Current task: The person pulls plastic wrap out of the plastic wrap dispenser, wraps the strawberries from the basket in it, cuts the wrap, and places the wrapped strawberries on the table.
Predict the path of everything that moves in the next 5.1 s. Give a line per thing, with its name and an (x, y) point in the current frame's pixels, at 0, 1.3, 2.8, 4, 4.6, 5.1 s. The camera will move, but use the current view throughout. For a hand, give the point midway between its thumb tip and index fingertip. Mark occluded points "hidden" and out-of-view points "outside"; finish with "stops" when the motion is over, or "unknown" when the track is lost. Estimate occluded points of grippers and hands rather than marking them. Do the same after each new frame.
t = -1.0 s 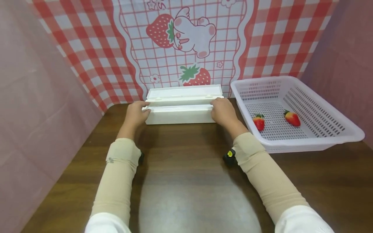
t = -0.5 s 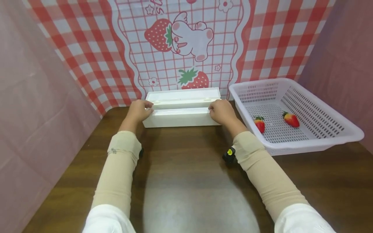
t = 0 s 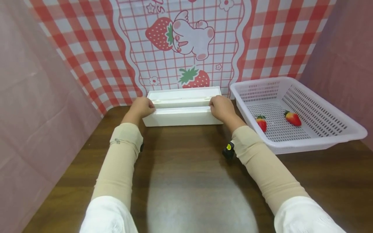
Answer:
clear plastic wrap sheet: (183, 109) (181, 107) (182, 100) (181, 96) (180, 93) (180, 91)
left hand: (159, 109) (154, 106) (151, 98) (144, 88) (142, 83) (140, 79)
right hand: (215, 105) (215, 103) (220, 91) (221, 81) (221, 77) (222, 73)

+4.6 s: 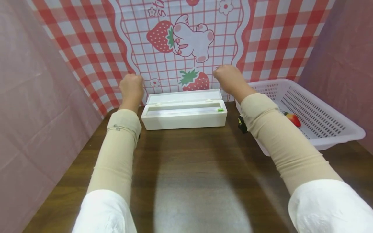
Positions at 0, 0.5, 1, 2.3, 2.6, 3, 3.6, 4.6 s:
clear plastic wrap sheet: (181, 95) (180, 93) (180, 90) (179, 86) (178, 84) (178, 82) (178, 79) (177, 75)
left hand: (143, 85) (141, 80) (139, 78) (135, 65) (134, 62) (131, 60) (130, 54) (124, 45)
right hand: (221, 79) (221, 75) (221, 70) (223, 60) (224, 56) (224, 51) (226, 45) (230, 35)

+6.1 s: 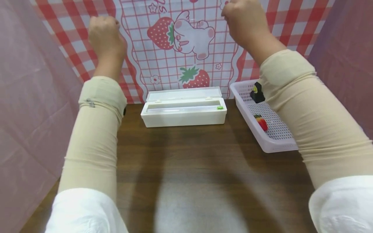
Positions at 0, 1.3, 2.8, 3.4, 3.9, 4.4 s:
clear plastic wrap sheet: (177, 65) (160, 83) (146, 93) (146, 94) (159, 90) (166, 87)
left hand: (120, 25) (107, 50) (105, 54) (103, 59) (104, 66) (106, 67)
right hand: (228, 11) (199, 87) (165, 131) (172, 122) (210, 89) (223, 80)

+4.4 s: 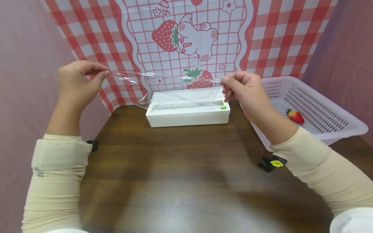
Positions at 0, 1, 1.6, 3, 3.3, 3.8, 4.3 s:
clear plastic wrap sheet: (170, 89) (175, 86) (186, 136) (190, 153) stops
left hand: (113, 70) (115, 72) (128, 150) (153, 191) (159, 183) (186, 160) (197, 159)
right hand: (225, 81) (234, 70) (240, 146) (241, 181) (247, 181) (256, 149) (270, 112)

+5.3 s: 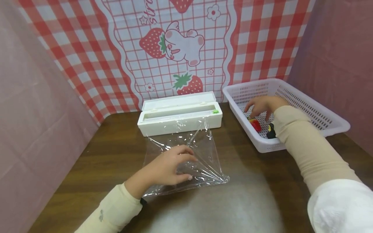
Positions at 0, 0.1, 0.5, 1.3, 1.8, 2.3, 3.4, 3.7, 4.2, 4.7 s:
red strawberry with green top: (255, 125) (255, 125) (256, 121) (257, 113) (258, 108) (255, 109) (225, 133) (217, 139) (196, 154) (186, 162)
left hand: (197, 168) (197, 168) (197, 167) (197, 167) (197, 166) (197, 167) (196, 168) (194, 167) (190, 164) (187, 164)
right hand: (250, 117) (249, 119) (251, 122) (251, 113) (251, 108) (247, 112) (221, 136) (213, 142) (194, 157) (185, 164)

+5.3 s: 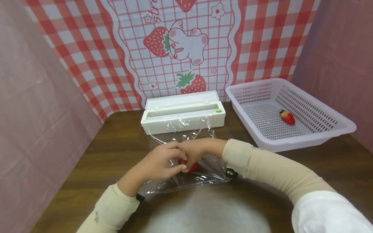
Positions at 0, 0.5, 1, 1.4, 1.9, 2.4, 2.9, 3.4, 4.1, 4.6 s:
clear plastic wrap sheet: (186, 154) (186, 154) (186, 154) (185, 155) (183, 147) (183, 146) (183, 147) (183, 147) (185, 140) (184, 137)
red strawberry with green top: (190, 166) (186, 164) (186, 164) (186, 164) (186, 164) (186, 164) (186, 164) (186, 164) (187, 160) (187, 154)
left hand: (189, 163) (174, 176) (157, 197) (154, 189) (156, 167) (154, 162) (154, 166) (160, 163) (187, 159) (188, 150)
right hand: (185, 168) (212, 168) (229, 182) (228, 175) (219, 148) (217, 148) (219, 154) (220, 152) (196, 158) (196, 149)

